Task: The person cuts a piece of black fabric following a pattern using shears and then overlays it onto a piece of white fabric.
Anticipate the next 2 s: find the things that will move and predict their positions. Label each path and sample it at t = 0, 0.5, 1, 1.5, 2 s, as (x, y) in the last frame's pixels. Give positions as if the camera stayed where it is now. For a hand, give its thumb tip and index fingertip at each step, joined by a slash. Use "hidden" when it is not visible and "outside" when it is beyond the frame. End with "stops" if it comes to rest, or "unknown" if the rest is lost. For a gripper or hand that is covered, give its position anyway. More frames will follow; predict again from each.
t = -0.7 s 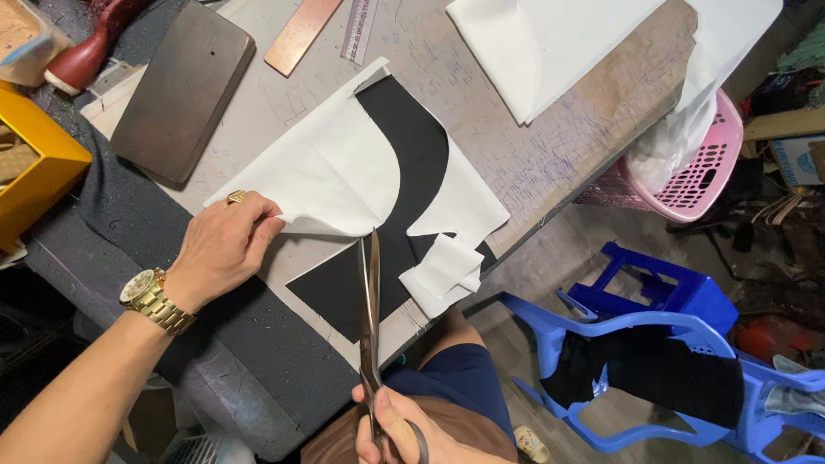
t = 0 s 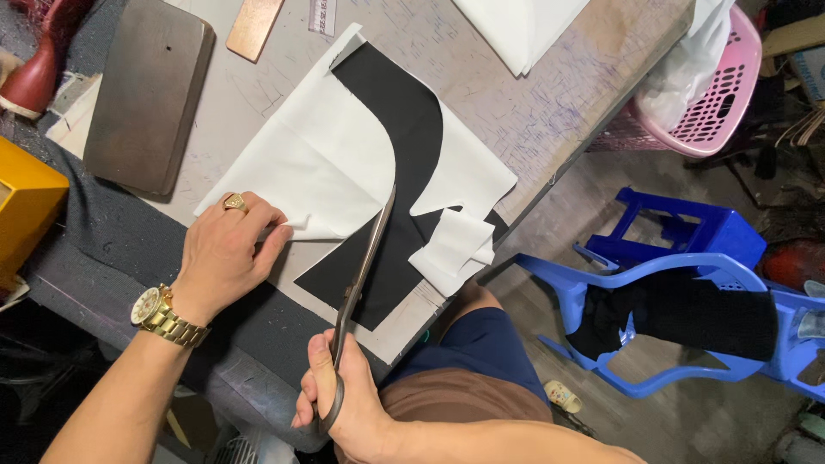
large metal shears: (352, 299) (362, 299) (375, 282) (388, 281) (409, 267)
right hand: (313, 333)/(314, 352) (322, 337)/(329, 351) (348, 315)/(345, 338) (360, 322)/(365, 337) (390, 312)/(396, 326)

